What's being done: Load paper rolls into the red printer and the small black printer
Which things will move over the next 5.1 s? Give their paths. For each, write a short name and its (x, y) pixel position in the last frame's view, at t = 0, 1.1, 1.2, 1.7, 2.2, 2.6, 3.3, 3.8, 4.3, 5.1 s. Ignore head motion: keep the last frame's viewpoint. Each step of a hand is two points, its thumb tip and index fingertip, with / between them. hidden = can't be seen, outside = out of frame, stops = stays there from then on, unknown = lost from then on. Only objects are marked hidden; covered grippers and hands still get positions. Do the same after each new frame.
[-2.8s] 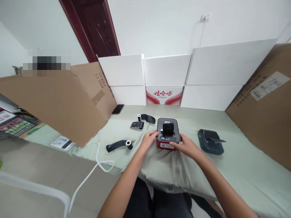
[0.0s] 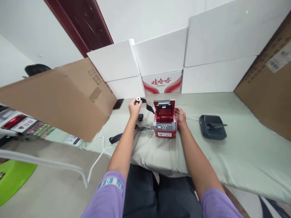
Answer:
red printer with dark lid: hidden (166, 124) (166, 124) (165, 123) (166, 122) (169, 123) (200, 100) stops
small black printer: (213, 127) (213, 127) (213, 127) (213, 127) (213, 127) (213, 127) (213, 127) (214, 127) (174, 118) (172, 119)
paper roll with black tail: (138, 101) (163, 120) (164, 121) hidden hidden hidden hidden hidden hidden hidden
left hand: (141, 101)/(140, 98) (167, 117)/(169, 118) (168, 123)/(169, 119) (165, 135)/(170, 132) (159, 119)/(156, 108) (167, 137)/(156, 120) (198, 109)/(189, 95) (209, 139)/(203, 115) (176, 129)/(170, 110) (175, 127)/(168, 116)

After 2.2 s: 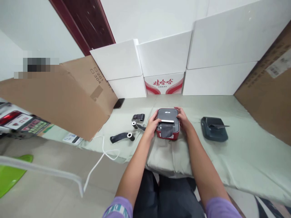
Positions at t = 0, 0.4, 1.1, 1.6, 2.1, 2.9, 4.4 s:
red printer with dark lid: (168, 124) (170, 124) (201, 103) stops
small black printer: (214, 129) (214, 129) (214, 129) (215, 130) (175, 120) (173, 121) (173, 124)
left hand: (161, 120)/(158, 109) (169, 138)/(158, 121) (199, 112)/(190, 97) (210, 141)/(204, 118) (177, 131)/(171, 112) (176, 128)/(169, 117) (165, 123)/(166, 124)
right hand: (175, 116)/(175, 108) (178, 120)/(177, 123) (207, 99)/(208, 102) (228, 120)/(221, 120) unknown

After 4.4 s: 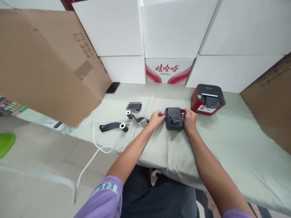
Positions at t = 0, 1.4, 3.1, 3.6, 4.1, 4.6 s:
paper roll with dark glossy wrap: (135, 107) (135, 107) (132, 106) (158, 100) (184, 107) (181, 107)
white paper roll with short dark tail: hidden (174, 111) (120, 117) stops
right hand: (186, 108)/(180, 110) (178, 108)/(175, 110) (127, 105)/(126, 100) (154, 104)/(158, 97) (183, 105)/(189, 95) (180, 106)/(183, 98)

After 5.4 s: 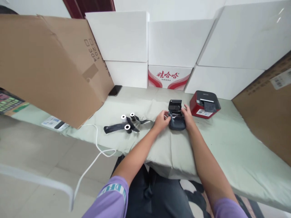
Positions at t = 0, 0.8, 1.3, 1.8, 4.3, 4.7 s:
red printer with dark lid: (205, 105) (205, 105) (205, 105) (205, 105) (177, 123) (177, 122)
small black printer: (176, 120) (173, 121) (173, 121) (208, 127) (216, 131) (216, 131)
left hand: (169, 117)/(169, 114) (170, 115)/(167, 112) (165, 114)/(167, 112) (164, 116)/(167, 112) (168, 121)/(166, 119) (169, 121)/(167, 118)
right hand: (181, 107)/(182, 104) (176, 116)/(175, 107) (171, 123)/(181, 116) (197, 131)/(224, 124) unknown

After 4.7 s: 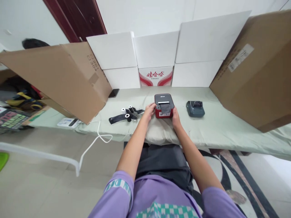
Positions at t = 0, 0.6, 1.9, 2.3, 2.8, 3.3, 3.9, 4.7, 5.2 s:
paper roll with black tail: hidden (164, 104) (164, 102) (163, 98) (134, 102) stops
paper roll with long glossy tail: (130, 109) (130, 109) (130, 109) (130, 109) (130, 109) (131, 108) (158, 97) (163, 104) hidden
left hand: (158, 105)/(157, 104) (157, 106)/(156, 102) (164, 103)/(164, 100) (164, 100)/(163, 97) (136, 103)/(134, 101) (132, 110)/(130, 108) (160, 97)/(160, 94) (164, 106)/(165, 101) (163, 112)/(166, 110)
right hand: (174, 108)/(171, 103) (175, 108)/(172, 104) (177, 108)/(172, 105) (176, 108)/(172, 106) (176, 108)/(172, 106) (176, 108)/(172, 106) (175, 108)/(172, 107) (179, 95)/(174, 96) (173, 96)/(169, 95)

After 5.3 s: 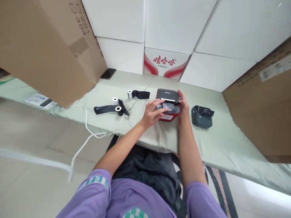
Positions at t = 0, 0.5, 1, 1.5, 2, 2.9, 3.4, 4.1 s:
left hand: (164, 113)/(168, 109) (160, 101)/(160, 91) (161, 102)/(162, 91) (159, 100)/(159, 95) (159, 101)/(158, 97) (164, 109)/(161, 97) (158, 104)/(159, 97) (158, 104)/(159, 97)
right hand: (179, 99)/(177, 91) (177, 102)/(175, 92) (178, 104)/(178, 92) (178, 104)/(177, 95) (178, 103)/(178, 95) (180, 101)/(178, 99) stops

